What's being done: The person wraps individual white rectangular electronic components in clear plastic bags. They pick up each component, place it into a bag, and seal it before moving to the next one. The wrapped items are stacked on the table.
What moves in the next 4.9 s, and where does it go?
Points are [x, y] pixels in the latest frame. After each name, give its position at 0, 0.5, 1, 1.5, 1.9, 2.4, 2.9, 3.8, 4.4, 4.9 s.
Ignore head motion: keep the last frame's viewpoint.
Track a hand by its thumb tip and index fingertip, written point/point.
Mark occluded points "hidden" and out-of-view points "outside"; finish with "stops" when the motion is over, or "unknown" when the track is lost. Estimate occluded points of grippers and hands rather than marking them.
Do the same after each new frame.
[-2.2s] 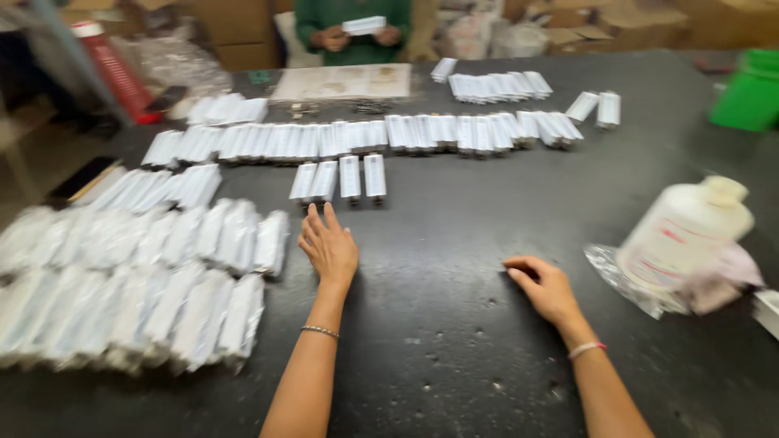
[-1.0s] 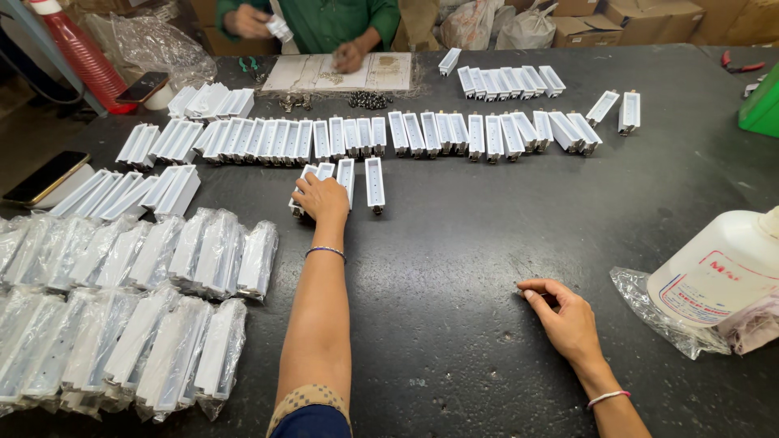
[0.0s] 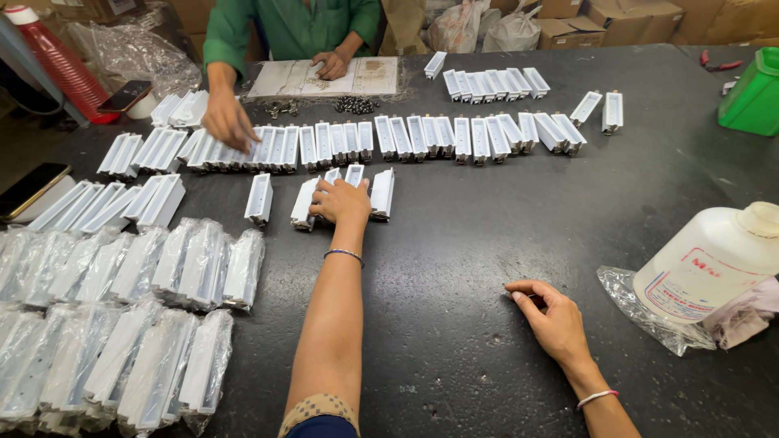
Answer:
white rectangular component: [352, 183] [372, 197] [531, 253] [528, 263] [528, 263] [528, 263] [528, 263] [548, 268] [558, 275] [558, 275]
white rectangular component: [331, 181] [348, 198] [503, 245] [490, 259] [490, 259] [500, 257] [515, 256] [529, 264] [536, 269] [536, 269]
white rectangular component: [382, 193] [382, 193] [382, 193] [399, 190] [462, 243] [491, 243] [489, 244] [510, 262] [515, 270] [515, 270]
white rectangular component: [304, 203] [304, 203] [304, 203] [304, 203] [304, 203] [304, 203] [304, 203] [304, 203] [326, 202] [460, 252]
left hand: [367, 177]/[333, 185] [383, 209]/[356, 204] [545, 272]/[511, 255] [396, 196]/[385, 189] [436, 242]/[432, 241] [495, 263]/[471, 256] [510, 274]/[492, 272] [500, 283]/[483, 249] [322, 209]/[316, 207] [448, 263]/[440, 263]
right hand: [516, 296]/[510, 287] [519, 296]/[514, 287] [565, 279]/[565, 264] [545, 281]/[548, 265] [547, 282]/[548, 269] [548, 285]/[548, 271] [548, 285]/[547, 274] [556, 282]/[553, 275] stops

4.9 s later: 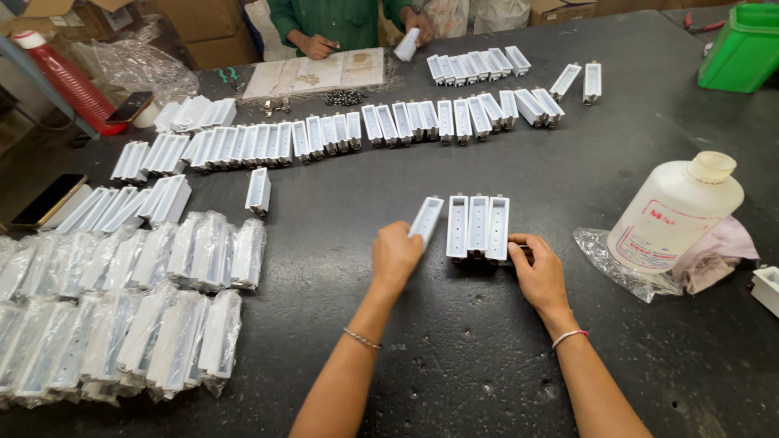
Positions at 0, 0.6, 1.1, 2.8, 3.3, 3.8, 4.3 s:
white rectangular component: [258, 190] [259, 185] [385, 213] [410, 225] stops
clear plastic bag: [623, 271] [623, 271] [623, 271] [623, 271] [623, 271] [623, 271] [609, 285]
left hand: [415, 234]/[409, 235] [257, 181]/[255, 189] [392, 238]/[381, 234] unknown
right hand: [511, 245]/[511, 238] [514, 242]/[515, 236] [514, 244]/[513, 238] [526, 274]/[524, 259] outside [614, 283]/[651, 278] [632, 314]/[641, 279]

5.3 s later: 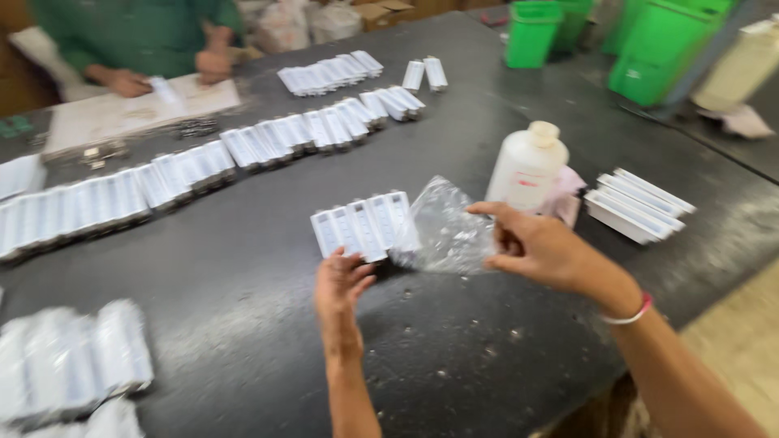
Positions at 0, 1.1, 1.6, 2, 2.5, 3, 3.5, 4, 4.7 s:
white rectangular component: [403, 220] [403, 220] [403, 220] [403, 220] [403, 220] [403, 220] [414, 216] [364, 267] [353, 242]
clear plastic bag: [448, 229] [323, 270] [333, 285] [337, 303] [323, 307] [295, 278] [290, 286] [278, 289] [331, 258]
left hand: [342, 259]/[344, 248] [278, 274]/[289, 274] [284, 272]/[281, 270] [277, 277]/[270, 286] [282, 289]/[259, 288] [303, 298]/[292, 293] [301, 284]/[307, 269] [309, 291]/[302, 255] [388, 280]/[394, 245]
right hand: [489, 269]/[471, 213] [399, 238]/[398, 245] [378, 276]/[376, 270] [374, 278]/[358, 268] [366, 336]/[351, 251] [381, 274]/[370, 253] [420, 243]/[430, 237] [400, 253]/[396, 257] [389, 263]/[377, 265]

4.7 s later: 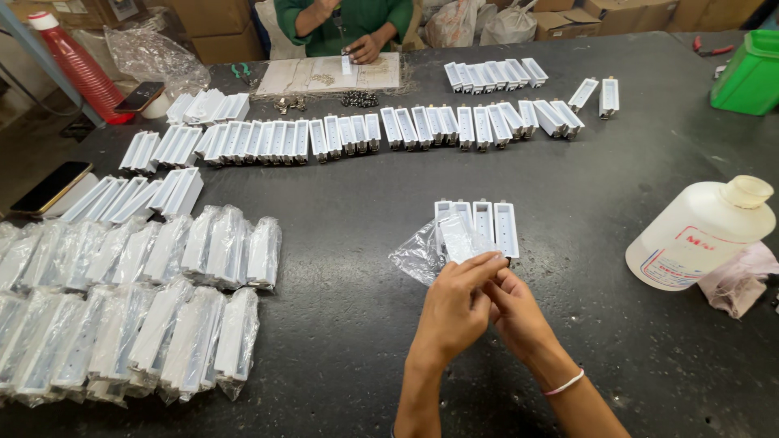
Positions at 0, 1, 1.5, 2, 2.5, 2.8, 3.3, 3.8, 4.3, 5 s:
white rectangular component: [460, 242] [433, 241] [415, 253] [439, 265] [488, 297] [493, 323] [508, 329] [508, 327] [512, 345] [528, 353]
clear plastic bag: [432, 249] [440, 244] [419, 254] [440, 259] [477, 294] [479, 324] [486, 329] [486, 324] [490, 344] [499, 346]
left hand: [482, 292]/[501, 260] [450, 258]/[440, 249] [444, 257]/[426, 248] [415, 257]/[420, 243] [478, 286]/[474, 264] [474, 278]/[466, 271] [455, 268]/[456, 278] [458, 291]/[457, 283] [488, 313]/[483, 293] [466, 291]/[471, 267]
right hand: [487, 275]/[473, 273] [459, 297]/[462, 269] [443, 305]/[460, 264] [468, 286]/[469, 267] [510, 271]/[503, 253] [489, 289]/[479, 282] [500, 290]/[486, 286] [508, 286]/[495, 279] [501, 302]/[492, 295] [518, 308]/[505, 299]

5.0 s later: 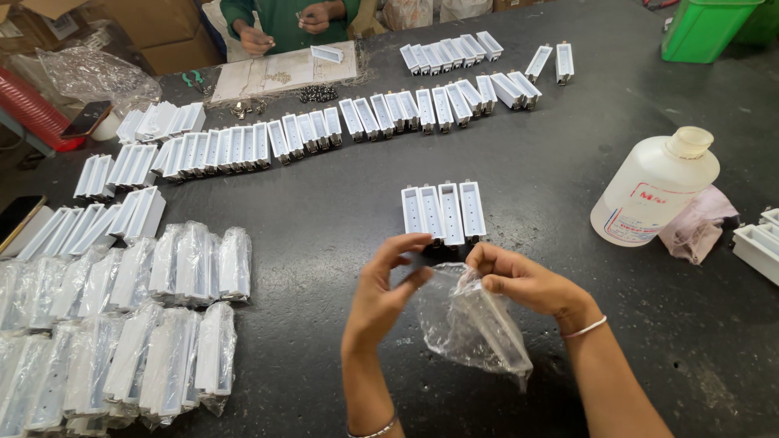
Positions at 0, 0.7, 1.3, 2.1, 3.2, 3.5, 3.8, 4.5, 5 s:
white rectangular component: [495, 326] [490, 288] [469, 295] [470, 287] [458, 295] [447, 293] [453, 296] [453, 291] [469, 291]
clear plastic bag: [472, 322] [473, 285] [464, 292] [467, 284] [460, 287] [449, 286] [453, 288] [453, 283] [469, 284]
left hand: [433, 275]/[434, 250] [381, 246]/[384, 234] [452, 253]/[444, 251] [467, 258]/[434, 236] [469, 264]/[465, 248] [455, 260]/[454, 248] [465, 263]/[457, 247] [466, 263]/[442, 239] [484, 265]/[470, 240]
right hand: [485, 284]/[475, 276] [501, 239]/[487, 237] [470, 248]/[463, 246] [480, 244]/[473, 242] [482, 241]/[478, 236] [482, 253]/[472, 232] [474, 259]/[468, 242] [473, 254]/[458, 241] [487, 246]/[473, 243]

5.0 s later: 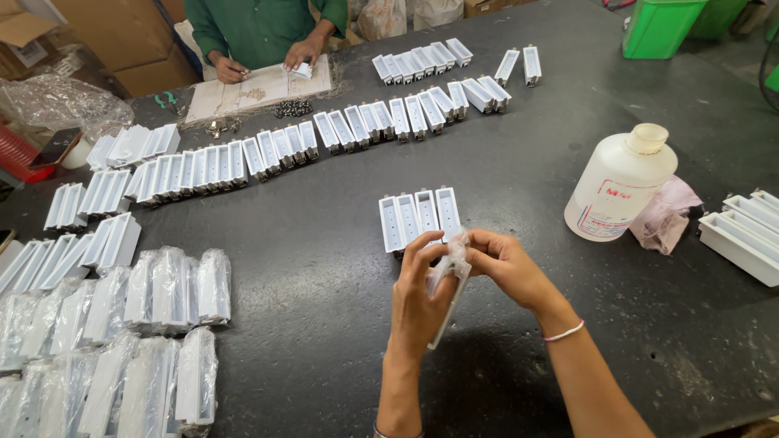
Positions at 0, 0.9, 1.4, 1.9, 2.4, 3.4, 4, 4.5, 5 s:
clear plastic bag: [448, 290] [452, 291] [453, 293] [458, 291] [452, 293] [461, 296] [462, 299] [443, 293] [454, 296]
left hand: [460, 270]/[444, 246] [452, 266]/[452, 250] [460, 273]/[457, 254] [463, 269]/[465, 251] [457, 272]/[451, 250] [467, 270]/[457, 250] [465, 269]/[462, 252] [453, 267]/[442, 248] [465, 270]/[449, 254]
right hand: [463, 251]/[450, 248] [476, 246]/[462, 250] [468, 254]/[461, 253] [465, 250]/[461, 248] [463, 255]/[456, 251] [474, 251]/[465, 247] [476, 258]/[466, 255] [475, 273]/[454, 248] [474, 267]/[460, 257]

